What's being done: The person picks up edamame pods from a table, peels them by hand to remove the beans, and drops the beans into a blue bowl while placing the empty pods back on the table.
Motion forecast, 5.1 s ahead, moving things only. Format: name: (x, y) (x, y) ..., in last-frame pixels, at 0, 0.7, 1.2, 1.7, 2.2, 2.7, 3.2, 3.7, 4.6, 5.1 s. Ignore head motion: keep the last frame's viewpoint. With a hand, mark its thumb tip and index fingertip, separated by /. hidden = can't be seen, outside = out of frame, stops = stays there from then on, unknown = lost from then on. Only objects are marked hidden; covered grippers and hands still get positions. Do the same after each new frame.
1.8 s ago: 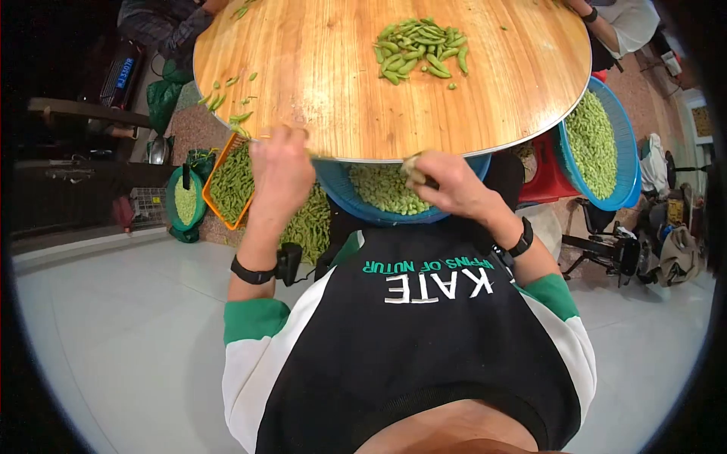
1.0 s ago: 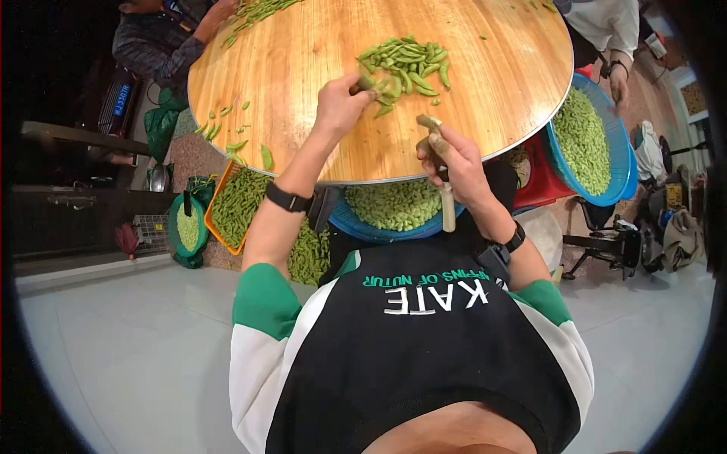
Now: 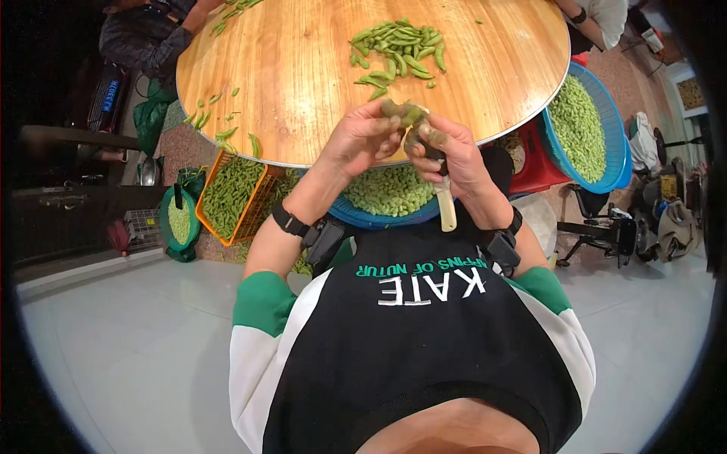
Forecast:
small knife with cream handle: (443, 187) (445, 192) (429, 136) (431, 148) (452, 195) (454, 192) (445, 183) (443, 184) (445, 194) (440, 138)
green edamame pod: (412, 115) (410, 118) (410, 132) (406, 155) (365, 143) (286, 111) stops
green edamame pod: hidden hidden hidden hidden hidden (382, 71) (416, 109) (413, 110) (408, 124) (411, 129)
left hand: (395, 118)/(403, 113) (397, 121)/(399, 121) (398, 144)/(394, 142) (398, 169)/(397, 158) (353, 146)/(355, 138) (378, 72)/(380, 62) (405, 114)/(406, 121) (403, 116)/(405, 118) (401, 135)/(397, 132) (401, 148)/(397, 144)
right hand: (429, 125)/(410, 121) (430, 128)/(408, 116) (415, 138)/(416, 113) (419, 149)/(422, 138) (419, 159)/(418, 150) (430, 147)/(413, 135) (433, 123)/(412, 117) (428, 129)/(410, 121) (429, 134)/(409, 127) (417, 136)/(424, 114)

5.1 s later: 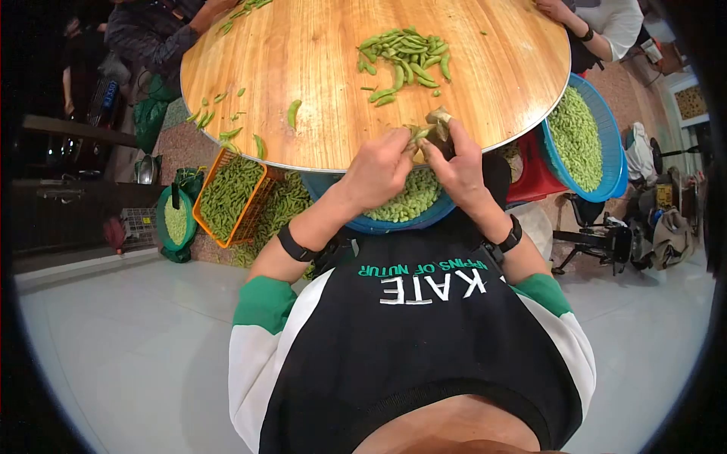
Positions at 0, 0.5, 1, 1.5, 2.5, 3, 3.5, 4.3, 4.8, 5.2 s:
small knife with cream handle: (446, 145) (437, 162) (451, 162) (453, 198) (458, 193) (467, 197) (461, 201) (450, 151) (440, 151) (445, 169)
green edamame pod: (419, 135) (410, 155) (413, 162) (386, 141) (335, 106) stops
green edamame pod: (399, 77) (399, 77) (399, 77) (399, 77) (435, 121) (438, 132) (431, 127) (423, 140) (417, 145) (414, 150)
left hand: (409, 153)/(405, 149) (402, 160)/(399, 160) (400, 173)/(400, 163) (370, 109)/(365, 102) (424, 129)/(422, 126) (423, 129)/(424, 131) (422, 139)/(417, 141) (414, 153)/(409, 151) (410, 158)/(409, 154) (410, 157)/(409, 160)
right hand: (425, 142)/(431, 121) (423, 159)/(427, 145) (431, 164)/(438, 154) (420, 175)/(414, 173) (449, 141)/(432, 130) (456, 141)/(439, 133) (451, 143)/(435, 136) (431, 150)/(437, 129) (428, 152)/(429, 134) (427, 155)/(423, 143)

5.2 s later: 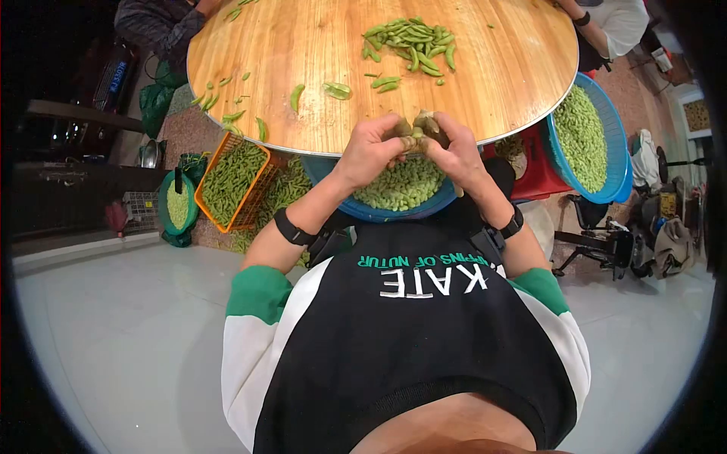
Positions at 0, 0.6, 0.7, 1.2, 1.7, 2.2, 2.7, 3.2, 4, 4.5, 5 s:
small knife with cream handle: (445, 157) (450, 179) (446, 183) (455, 183) (448, 191) (447, 192) (450, 193) (450, 183) (452, 178) (442, 164) (436, 155)
green edamame pod: (415, 136) (411, 140) (408, 138) (399, 137) (404, 149) (406, 153) (403, 156) (404, 163) (412, 151) (402, 164) (408, 162)
left hand: (410, 142)/(409, 146) (409, 146)/(406, 142) (407, 140)/(408, 135) (395, 124)/(398, 114) (407, 135)/(409, 139) (410, 138)/(416, 133) (408, 141)/(411, 144) (410, 154)/(413, 158) (417, 142)/(415, 144) (413, 159)/(419, 165) (413, 160)/(413, 167)
right hand: (427, 141)/(423, 129) (417, 153)/(413, 145) (417, 147)/(416, 146) (434, 131)/(420, 124) (430, 141)/(410, 136) (427, 149)/(414, 149) (429, 152)/(413, 145) (425, 153)/(418, 143) (427, 149)/(427, 138) (424, 168)/(426, 152) (424, 157)/(425, 141)

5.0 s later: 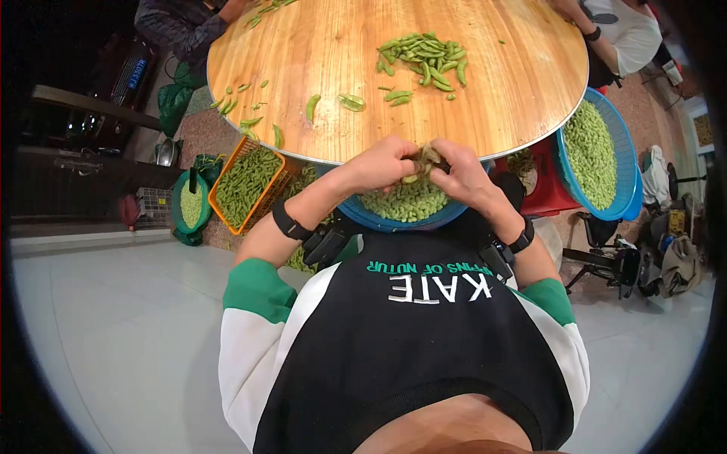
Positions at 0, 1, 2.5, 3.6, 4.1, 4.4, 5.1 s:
small knife with cream handle: (443, 168) (463, 200) hidden (473, 183) (445, 174) (457, 194) (455, 200)
green edamame pod: (416, 174) hidden (325, 117) stops
green edamame pod: (400, 101) (400, 101) (431, 143) hidden hidden hidden hidden
green edamame pod: hidden hidden hidden hidden (383, 68) (397, 76) (436, 125)
left hand: (421, 172)/(421, 179) (344, 98)/(347, 91) (427, 138)/(431, 141) (291, 138)/(293, 134) (375, 79)/(369, 76) (393, 83)/(390, 80) (423, 131)/(423, 137)
right hand: (432, 169)/(433, 155) (445, 156)/(436, 142) (439, 156)/(433, 139) (421, 184)/(416, 174) (428, 181)/(421, 158) (445, 148)/(432, 131) (448, 147)/(431, 139)

